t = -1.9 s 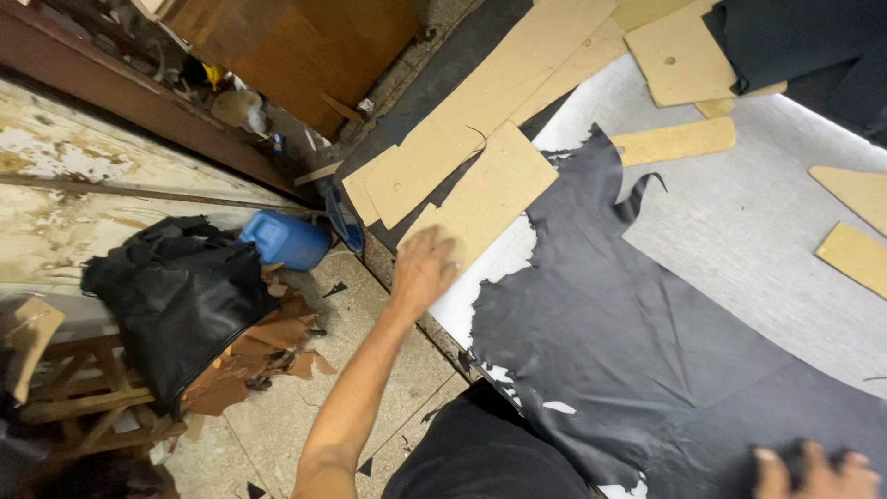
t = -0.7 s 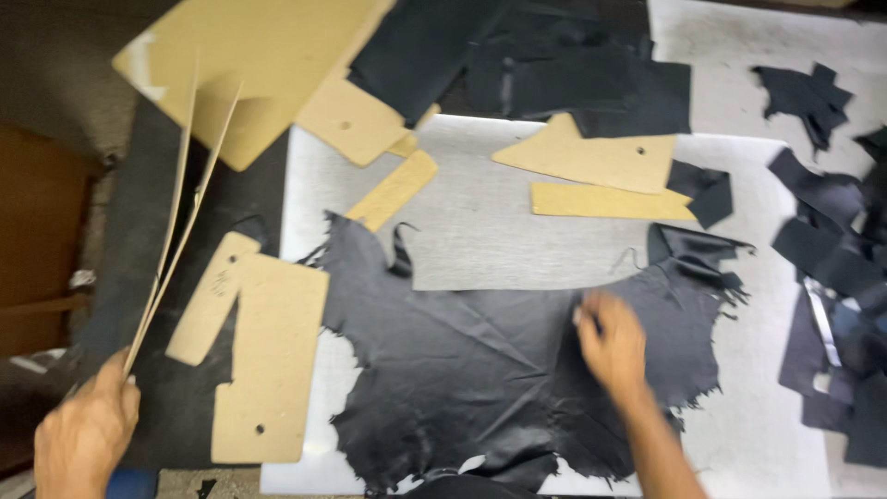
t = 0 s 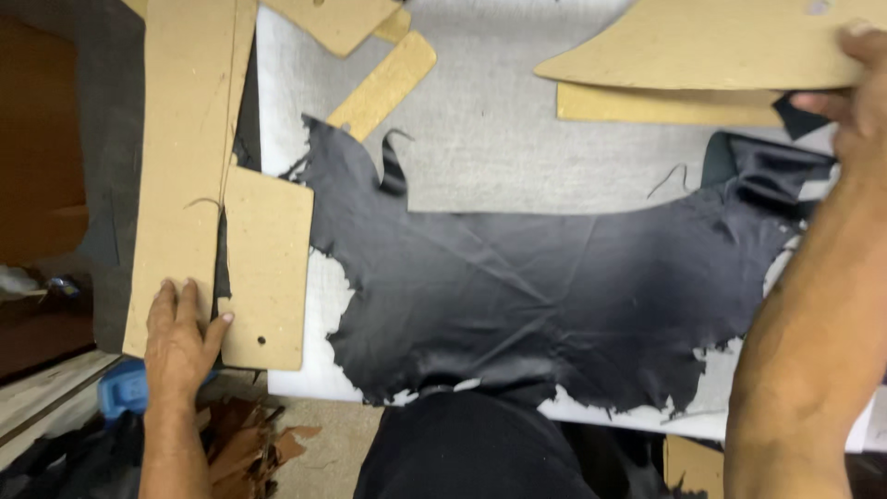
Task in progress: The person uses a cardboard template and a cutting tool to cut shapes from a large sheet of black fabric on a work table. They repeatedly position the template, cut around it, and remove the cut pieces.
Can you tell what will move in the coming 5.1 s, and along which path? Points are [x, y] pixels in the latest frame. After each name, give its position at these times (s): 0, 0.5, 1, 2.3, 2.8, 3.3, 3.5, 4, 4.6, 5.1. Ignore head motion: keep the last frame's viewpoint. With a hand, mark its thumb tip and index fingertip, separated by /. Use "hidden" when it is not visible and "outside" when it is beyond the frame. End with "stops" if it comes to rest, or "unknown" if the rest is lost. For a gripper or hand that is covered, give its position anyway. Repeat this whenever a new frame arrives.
curved cardboard template: [714, 44] outside [767, 346] [673, 269] [669, 262] [658, 299] [638, 327] [662, 352] [805, 443] [781, 454]
long cardboard templates: [187, 159] [198, 213] stops
stack of black fabric pieces: hidden hidden hidden outside outside [367, 350] [368, 350] [363, 326] [400, 345] [219, 309]
left hand: [227, 315]/[187, 281] [270, 318]/[254, 293] [292, 347]/[285, 325] outside outside [359, 345]/[337, 308] [418, 363]/[409, 341] [255, 287]/[262, 288] [388, 315]/[365, 293] [210, 314]/[183, 298]
right hand: [846, 44]/[833, 40] outside [807, 425]/[823, 397] [710, 316]/[724, 299] [709, 318]/[726, 304] [706, 345]/[728, 336] [705, 353]/[725, 343] [729, 372]/[748, 358] [795, 460]/[833, 448] [799, 488]/[845, 472]

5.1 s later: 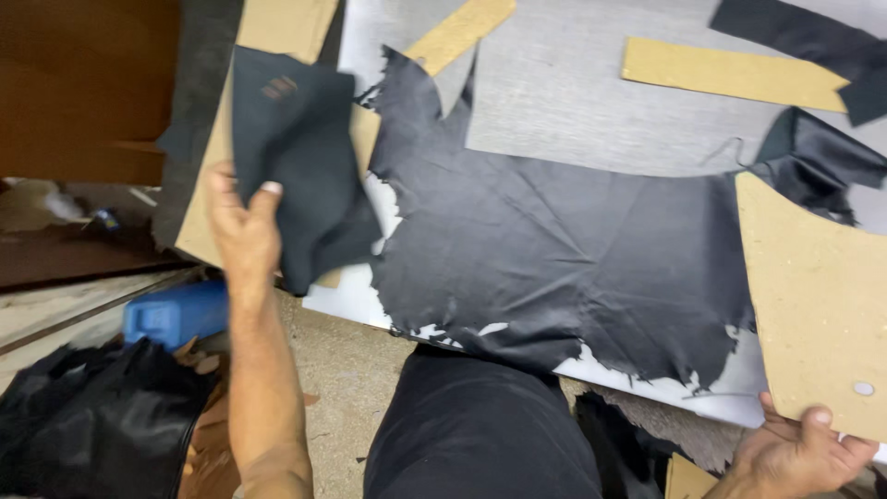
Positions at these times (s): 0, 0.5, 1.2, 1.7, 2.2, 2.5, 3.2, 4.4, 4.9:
curved cardboard template: [820, 312] [638, 278] [512, 231] [547, 236] [503, 239] [488, 238] [490, 229] [425, 234] [436, 197]
stack of black fabric pieces: [302, 159] [302, 173] [273, 189] stops
large black fabric sheet: [568, 263] [568, 263] [568, 263] [517, 314] [617, 261] stops
left hand: [276, 186]/[256, 163] [335, 228]/[319, 198] [354, 203]/[358, 178] [340, 187]/[340, 156] [391, 207]/[381, 182] [390, 215]/[374, 187] [375, 202]/[368, 180] [389, 236]/[353, 207] [406, 206]/[353, 153]
right hand: [810, 407]/[856, 394] [742, 332]/[758, 312] [563, 244]/[575, 230] [593, 255]/[605, 241] [564, 254]/[579, 240] [528, 287]/[540, 258] [518, 281]/[532, 253] [723, 273]/[773, 235] unknown

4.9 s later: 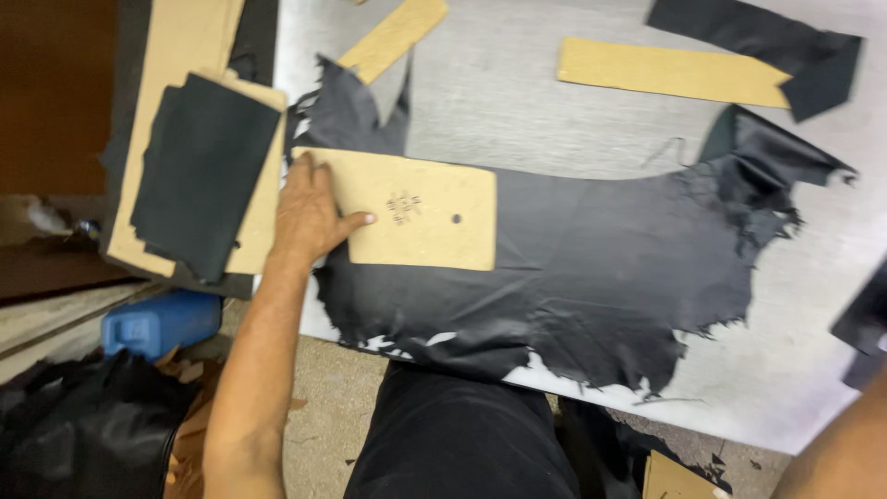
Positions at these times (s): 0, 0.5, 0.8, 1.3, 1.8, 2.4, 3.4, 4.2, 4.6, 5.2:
curved cardboard template: [409, 208] [494, 231] [494, 231] [525, 258] [515, 250] [487, 246] [475, 247] [522, 285] [523, 286] [513, 288]
stack of black fabric pieces: [201, 169] [256, 152] [241, 179] stops
left hand: [371, 219]/[322, 166] [320, 192]/[314, 155] [330, 222]/[322, 191] [434, 280]/[386, 205] [434, 277]/[380, 187] [484, 263]/[468, 198] [505, 271]/[525, 243] [424, 213]/[424, 216] [427, 224]/[418, 220] [420, 229]/[419, 222]

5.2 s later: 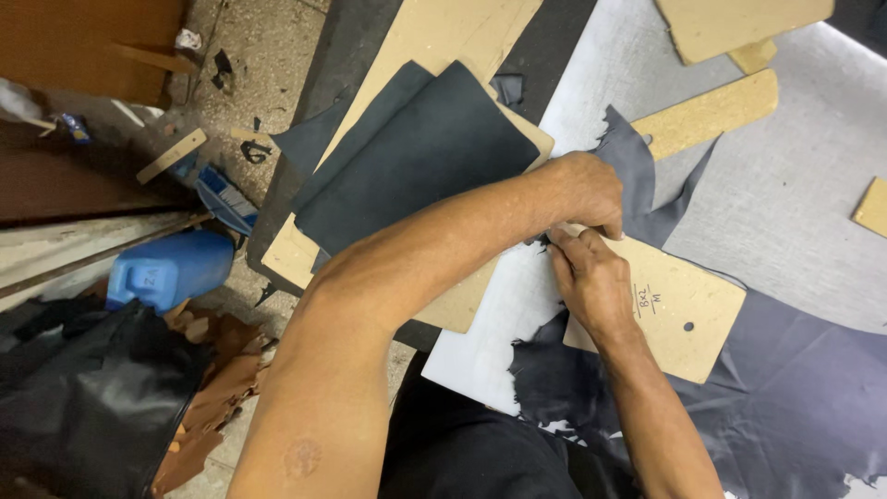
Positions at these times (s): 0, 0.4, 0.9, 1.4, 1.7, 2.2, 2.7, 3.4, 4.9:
curved cardboard template: [651, 305] [652, 304] [642, 288] [611, 260] [611, 244] [845, 68] outside outside outside
large black fabric sheet: [741, 388] [741, 388] [741, 388] [741, 388] [741, 388] [741, 388] [857, 332] [826, 331] [725, 327]
curved black fabric piece: hidden hidden hidden hidden hidden [663, 249] [685, 245] [744, 253] outside
ragged black fabric scrap: hidden hidden hidden hidden hidden hidden [650, 120] [673, 134] [614, 141]
left hand: [605, 238]/[595, 227] [611, 241]/[586, 216] [589, 225]/[593, 225] [566, 271]/[619, 218] [579, 280]/[639, 210] [804, 111]/[828, 92] [634, 223]/[608, 164] [628, 187]/[620, 162] [547, 169]/[556, 127]
right hand: [556, 251]/[556, 234] [571, 277]/[571, 263] [564, 371]/[571, 356] [609, 353]/[593, 319] [754, 374]/[737, 341] [736, 281]/[754, 266] [771, 245]/[780, 232] [720, 221]/[730, 195] [796, 49]/[874, 3]

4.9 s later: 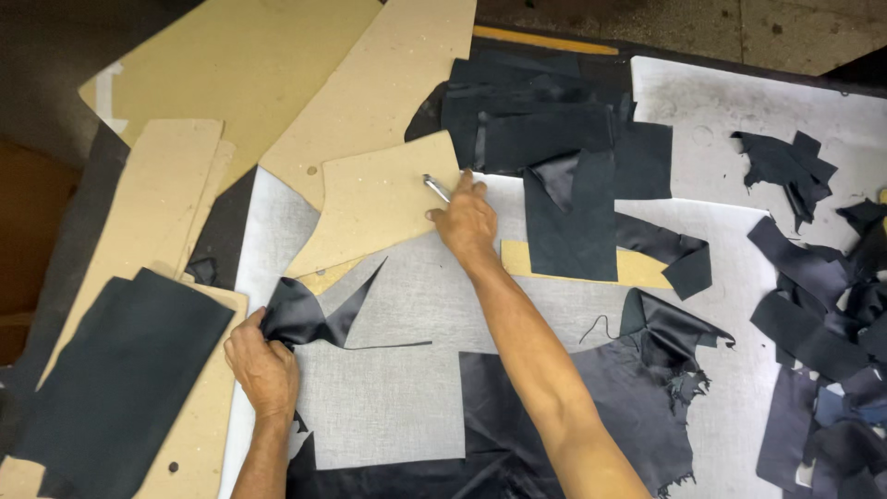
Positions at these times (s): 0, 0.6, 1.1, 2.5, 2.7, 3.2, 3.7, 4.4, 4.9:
curved cardboard template: [385, 198] [476, 319] [475, 335] [457, 334] [457, 334] [457, 334] [457, 334] [457, 334] [486, 331]
curved black fabric piece: [571, 215] [571, 215] [571, 215] [416, 379] [368, 373] [365, 385] [373, 379] [292, 152] [324, 189]
curved black fabric piece: [643, 159] [643, 159] [629, 171] [600, 305] [619, 314] [360, 368] [372, 372] [292, 144] [325, 186]
ragged black fabric scrap: [312, 312] [312, 313] [271, 321] stops
left hand: [270, 347]/[263, 313] [286, 334]/[265, 310] [523, 325]/[514, 295] [334, 420]/[328, 386] [294, 432]/[275, 388] [287, 425]/[255, 405] [304, 419]/[277, 383] [208, 172]/[195, 136] [390, 349]/[388, 318]
right hand: [432, 218]/[465, 183] [551, 344]/[554, 334] [636, 188]/[656, 185] [635, 330]/[648, 323] [639, 327]/[638, 314] [367, 452]/[328, 439] [568, 369]/[573, 361] [577, 381]/[584, 376] [600, 366]/[609, 366]

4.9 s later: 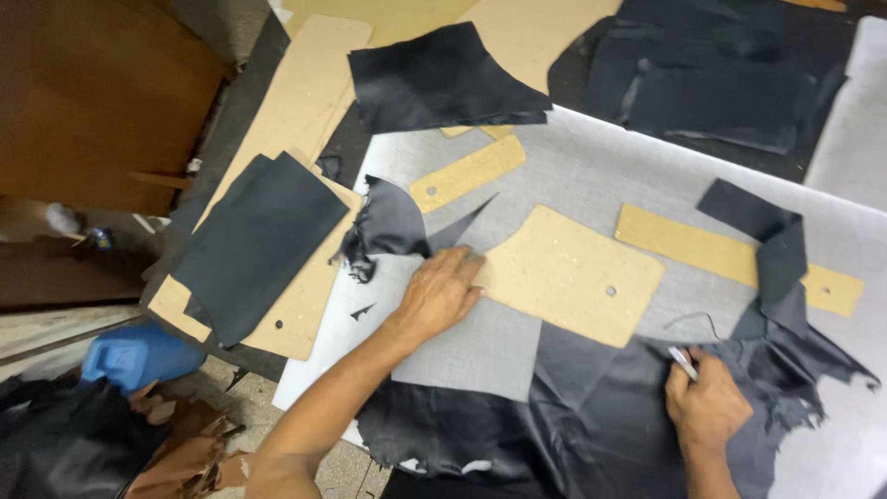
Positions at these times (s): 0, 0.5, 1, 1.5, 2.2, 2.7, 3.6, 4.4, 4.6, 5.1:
curved cardboard template: [571, 274] [602, 331] outside outside [638, 416] [616, 409] [635, 375] [644, 430] [655, 443] [681, 436]
large black fabric sheet: [596, 416] [596, 416] [567, 383] [585, 393] [583, 474] stops
black fabric strip: [769, 236] [769, 236] [769, 236] [769, 236] [769, 236] [783, 252] [757, 267] stops
left hand: [470, 285]/[473, 256] [437, 299]/[436, 267] [285, 350]/[289, 330] [398, 404]/[408, 382] [623, 398]/[633, 364] [584, 449]/[581, 396] [467, 353]/[462, 333] [490, 412]/[491, 403] [535, 426]/[539, 409] [535, 422]/[541, 414]
right hand: [682, 354]/[693, 357] [676, 350]/[683, 347] [715, 379]/[735, 376] [734, 372]/[752, 375] [808, 373]/[825, 367] [797, 316]/[818, 320] [652, 399]/[696, 371] [636, 452]/[675, 421] [641, 458]/[681, 427] [637, 469]/[672, 430]

